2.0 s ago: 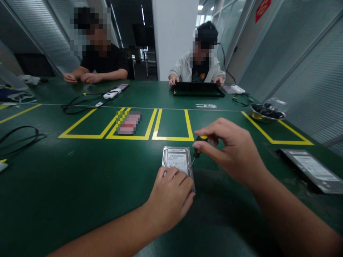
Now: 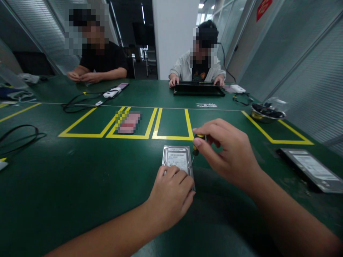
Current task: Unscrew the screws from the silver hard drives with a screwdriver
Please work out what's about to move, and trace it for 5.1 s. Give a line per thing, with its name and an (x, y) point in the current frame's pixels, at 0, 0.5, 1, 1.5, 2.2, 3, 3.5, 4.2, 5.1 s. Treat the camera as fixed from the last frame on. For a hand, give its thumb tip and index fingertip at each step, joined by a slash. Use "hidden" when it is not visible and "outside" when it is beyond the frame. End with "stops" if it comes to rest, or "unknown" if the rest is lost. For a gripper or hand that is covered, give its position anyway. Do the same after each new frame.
black and yellow screwdriver: (196, 148) (196, 149) (197, 147) (199, 147) (204, 143) (211, 169) (210, 173) (208, 179) (207, 177)
right hand: (197, 140)/(194, 136) (195, 141)/(195, 138) (198, 140)/(195, 134) (200, 138)/(194, 133) (207, 138)/(202, 122) (216, 164)/(211, 152) (213, 173)/(209, 160) (218, 181)/(209, 166) (215, 184)/(209, 168)

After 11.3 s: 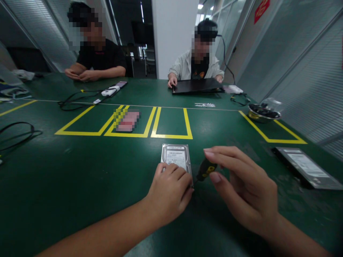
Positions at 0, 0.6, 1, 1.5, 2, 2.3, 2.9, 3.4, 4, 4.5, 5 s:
black and yellow screwdriver: (204, 171) (204, 170) (203, 169) (205, 171) (205, 170) (206, 172) (205, 172) (205, 172) (206, 171) (206, 171) (235, 147)
right hand: (214, 176)/(206, 157) (215, 176)/(208, 159) (216, 176)/(208, 161) (214, 175)/(208, 159) (215, 176)/(208, 160) (211, 176)/(209, 160) (211, 176)/(206, 161) (210, 177)/(207, 160) (212, 176)/(205, 157) (214, 175)/(204, 154) (238, 143)/(245, 127)

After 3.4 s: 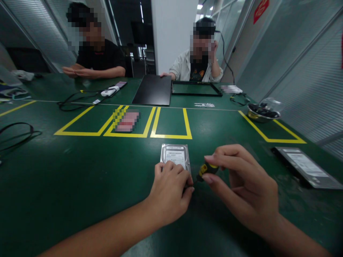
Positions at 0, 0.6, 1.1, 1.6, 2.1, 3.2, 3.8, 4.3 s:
silver hard drive: (175, 163) (175, 163) (175, 163) (176, 163) (176, 163) (175, 164) (178, 172) (185, 180)
black and yellow screwdriver: (204, 171) (205, 171) (205, 170) (234, 146) (204, 146) (206, 147) (208, 153) (208, 153)
left hand: (191, 186)/(190, 186) (191, 187)/(190, 186) (191, 187)/(190, 187) (190, 188)/(189, 185) (189, 188)/(190, 186) (148, 153)/(157, 140) (159, 162)/(163, 143) (169, 179)/(171, 155)
right hand: (210, 177)/(206, 160) (211, 175)/(204, 156) (213, 174)/(203, 154) (237, 143)/(245, 127) (203, 149)/(204, 148) (204, 161)/(204, 158) (182, 186)/(184, 158) (177, 209)/(180, 166)

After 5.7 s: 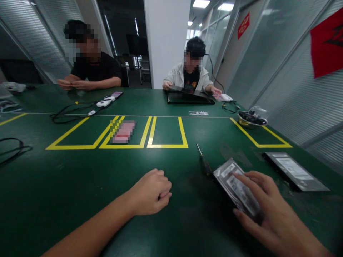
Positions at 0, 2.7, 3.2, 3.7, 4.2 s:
silver hard drive: (240, 189) (287, 165) (280, 161) (281, 164) (281, 165)
left hand: (169, 196)/(162, 199) (194, 241)/(184, 235) (221, 254)/(206, 250) (224, 248)/(209, 238) (222, 245)/(208, 239)
right hand: (237, 205)/(235, 175) (280, 168)/(285, 157) (273, 162)/(280, 153) (274, 165)/(279, 155) (266, 155)/(270, 155)

